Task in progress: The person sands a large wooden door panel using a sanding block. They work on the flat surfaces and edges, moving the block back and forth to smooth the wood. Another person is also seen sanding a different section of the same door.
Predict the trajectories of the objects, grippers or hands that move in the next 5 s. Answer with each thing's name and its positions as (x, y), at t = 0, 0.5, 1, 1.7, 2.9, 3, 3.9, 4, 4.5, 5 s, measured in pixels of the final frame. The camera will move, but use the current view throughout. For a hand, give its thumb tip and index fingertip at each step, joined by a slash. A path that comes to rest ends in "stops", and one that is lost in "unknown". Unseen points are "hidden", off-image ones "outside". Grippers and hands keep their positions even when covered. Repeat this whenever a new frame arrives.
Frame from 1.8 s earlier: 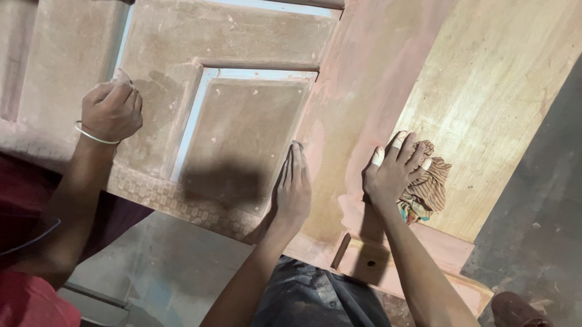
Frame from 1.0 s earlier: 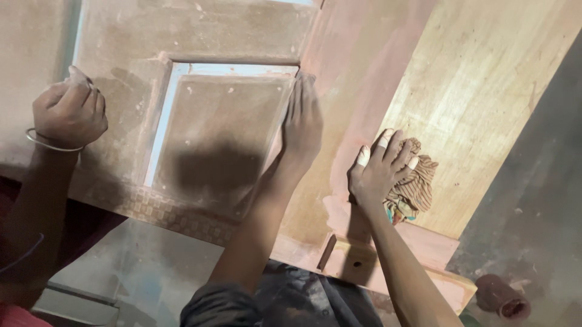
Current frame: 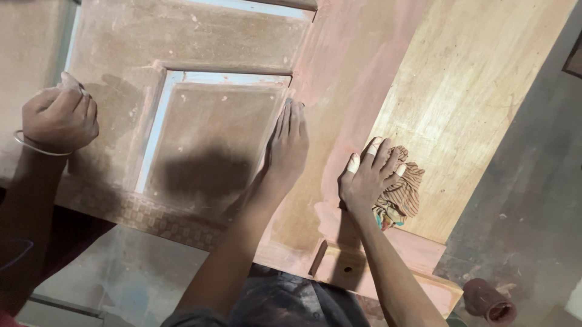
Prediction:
small grey sanding block: (293, 104) (299, 82) hidden hidden hidden hidden (259, 256) (255, 246) (243, 229) (242, 254)
left hand: (301, 132)/(298, 104) (308, 109)/(304, 82) (298, 136)/(296, 109) (293, 143)/(291, 121) (227, 309)/(225, 283) (230, 304)/(227, 279) (227, 289)/(223, 273) (202, 266)/(194, 248) (204, 227)/(183, 206) (203, 226)/(184, 205)
right hand: (355, 156)/(379, 140) (355, 160)/(377, 143) (355, 157)/(378, 140) (356, 157)/(379, 141) (352, 160)/(375, 144) (354, 160)/(377, 144) (258, 261)/(256, 250) (249, 249)/(255, 249) (242, 237)/(246, 233) (241, 258)/(248, 255)

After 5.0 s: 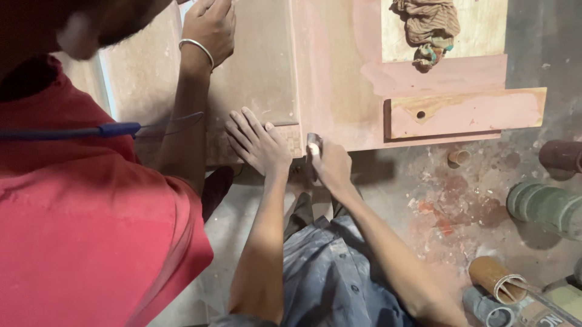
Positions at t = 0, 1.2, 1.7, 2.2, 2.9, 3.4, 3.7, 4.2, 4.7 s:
small grey sanding block: (313, 145) (316, 157) (300, 77) (302, 89) (305, 108) outside (292, 53) (386, 169) (361, 113)
left hand: (268, 124)/(243, 109) (273, 107)/(235, 101) (272, 104)/(235, 98) (271, 103)/(236, 98) (272, 105)/(236, 98) (272, 105)/(236, 98) (269, 106)/(237, 97) (317, 154)/(299, 127) (362, 154)/(362, 119)
right hand: (314, 147)/(319, 145) (317, 162)/(318, 156) (301, 82)/(301, 69) (296, 15)/(296, 9) (308, 106)/(309, 97) outside (294, 61)/(293, 55) (382, 169)/(383, 164) (363, 125)/(358, 108)

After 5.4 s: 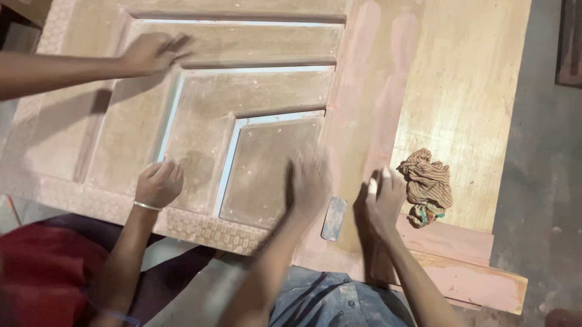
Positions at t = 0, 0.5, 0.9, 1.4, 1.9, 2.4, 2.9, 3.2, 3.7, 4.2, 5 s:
small grey sanding block: (334, 219) (334, 219) (334, 219) (334, 219) (321, 228) hidden hidden hidden hidden hidden hidden
left hand: (330, 171)/(320, 148) (325, 112)/(333, 85) (326, 107)/(333, 87) (339, 144)/(339, 125) (339, 242)/(329, 216) (346, 199)/(333, 173) (356, 185)/(344, 157) (362, 163)/(348, 136) (361, 169)/(348, 143) (366, 187)/(358, 165) (368, 207)/(366, 191)
right hand: (372, 186)/(382, 171) (372, 174)/(390, 163) (372, 174)/(392, 163) (370, 173)/(392, 162) (370, 174)/(392, 164) (376, 168)/(392, 154) (385, 161)/(398, 149) (384, 161)/(398, 147) (384, 160)/(399, 145) (391, 161)/(400, 144) (405, 168)/(408, 148)

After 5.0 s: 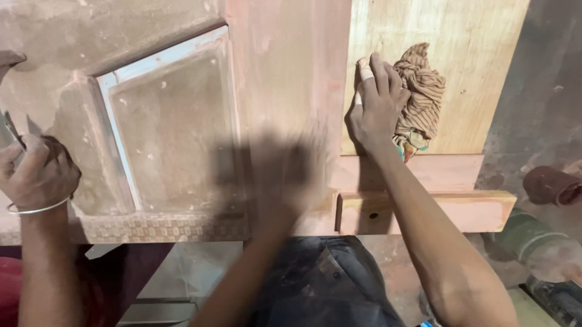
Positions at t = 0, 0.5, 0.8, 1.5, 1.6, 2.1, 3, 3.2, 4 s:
brown striped rag: (418, 100) (418, 100) (418, 100) (418, 100) (418, 100) (418, 100) (418, 100) (418, 100) (433, 117)
left hand: (319, 163)/(314, 141) (322, 144)/(321, 126) (343, 94)/(343, 73) (333, 142)/(333, 120) (345, 110)/(346, 86) (352, 117)/(353, 92) (362, 96)/(363, 67) (340, 177)/(339, 152) (332, 214)/(337, 191)
right hand: (363, 97)/(364, 66) (362, 95)/(365, 71) (373, 98)/(379, 72) (381, 100)/(390, 69) (381, 100)/(390, 70) (381, 101)/(395, 71) (380, 96)/(391, 73) (370, 100)/(383, 76) (367, 116)/(375, 93)

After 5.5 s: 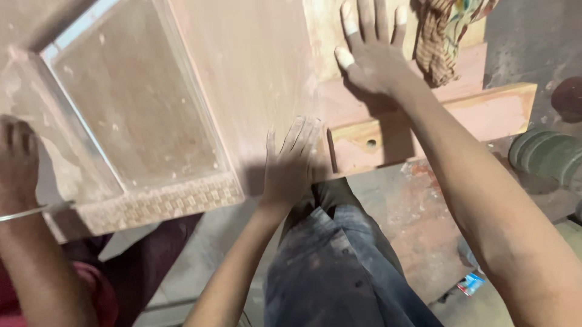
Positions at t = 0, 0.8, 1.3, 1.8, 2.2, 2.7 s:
small grey sanding block: (309, 125) hidden hidden (310, 111) (317, 129) hidden
left hand: (313, 150)/(318, 117) (316, 114)/(308, 75) (307, 86)/(306, 59) (320, 149)/(318, 117) (325, 163)/(322, 131) (324, 152)/(320, 123)

